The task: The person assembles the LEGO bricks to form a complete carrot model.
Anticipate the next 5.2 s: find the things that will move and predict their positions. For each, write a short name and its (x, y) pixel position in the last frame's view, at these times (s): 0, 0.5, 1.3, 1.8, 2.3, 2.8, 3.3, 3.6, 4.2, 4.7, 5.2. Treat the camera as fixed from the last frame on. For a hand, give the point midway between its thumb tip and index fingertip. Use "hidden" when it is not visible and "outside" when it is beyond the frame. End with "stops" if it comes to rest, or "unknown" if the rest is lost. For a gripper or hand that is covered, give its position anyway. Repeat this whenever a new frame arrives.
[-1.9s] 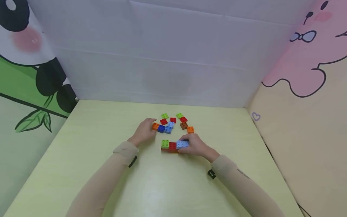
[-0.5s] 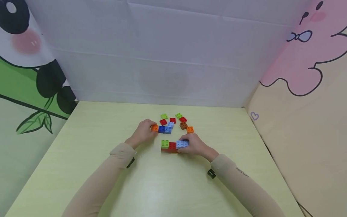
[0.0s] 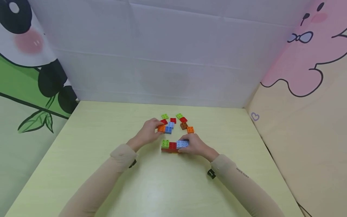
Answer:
orange square LEGO brick: (162, 128) (170, 134) (173, 141) (173, 143) stops
left hand: (160, 128) (167, 135) (170, 142) (170, 144) stops

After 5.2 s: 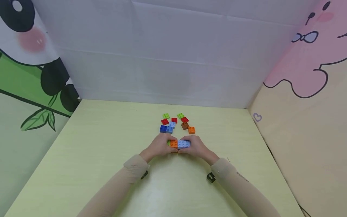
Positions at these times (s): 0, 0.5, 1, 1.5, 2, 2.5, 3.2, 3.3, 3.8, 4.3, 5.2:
orange square LEGO brick: (192, 130) (192, 130) (192, 130) (192, 130) (191, 130) (192, 130) (189, 133) (189, 133) (187, 137) (186, 141) (185, 143)
right hand: (173, 146) (174, 147) (180, 136) (184, 129) (184, 129) (184, 131) (182, 133) (182, 133) (179, 139) (178, 142) (178, 143)

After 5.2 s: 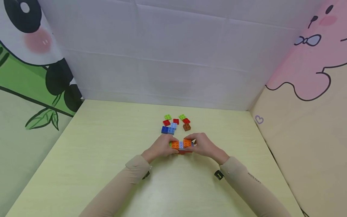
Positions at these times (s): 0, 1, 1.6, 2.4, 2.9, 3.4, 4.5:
left hand: (174, 147) (174, 147) (173, 147) (164, 129) stops

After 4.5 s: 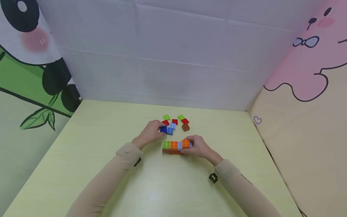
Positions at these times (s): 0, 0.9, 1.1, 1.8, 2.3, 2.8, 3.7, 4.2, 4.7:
dark blue square LEGO brick: (163, 130) (168, 136) (170, 139) (169, 142) (171, 142) (171, 143) (170, 143) (172, 145) (172, 146)
left hand: (161, 130) (167, 136) (168, 139) (168, 142) (169, 144) stops

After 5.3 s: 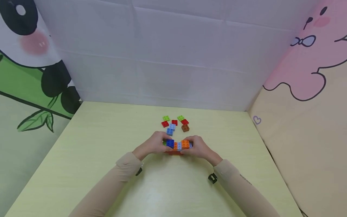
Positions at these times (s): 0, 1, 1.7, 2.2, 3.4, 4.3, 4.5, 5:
right hand: (176, 146) (176, 146) (176, 147) (178, 148) (184, 130) (181, 129) stops

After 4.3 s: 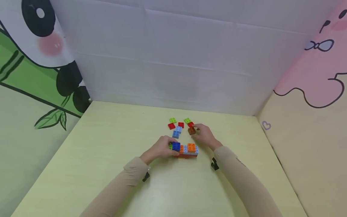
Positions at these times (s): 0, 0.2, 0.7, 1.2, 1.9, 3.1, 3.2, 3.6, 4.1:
brown square LEGO brick: (191, 131) (191, 131) (192, 133) (193, 134) (191, 133) (186, 141) (186, 141) (185, 143) (184, 145)
right hand: (187, 131) (186, 131) (186, 133) (187, 134) (185, 134) (180, 143) (180, 143) (179, 143) (178, 146)

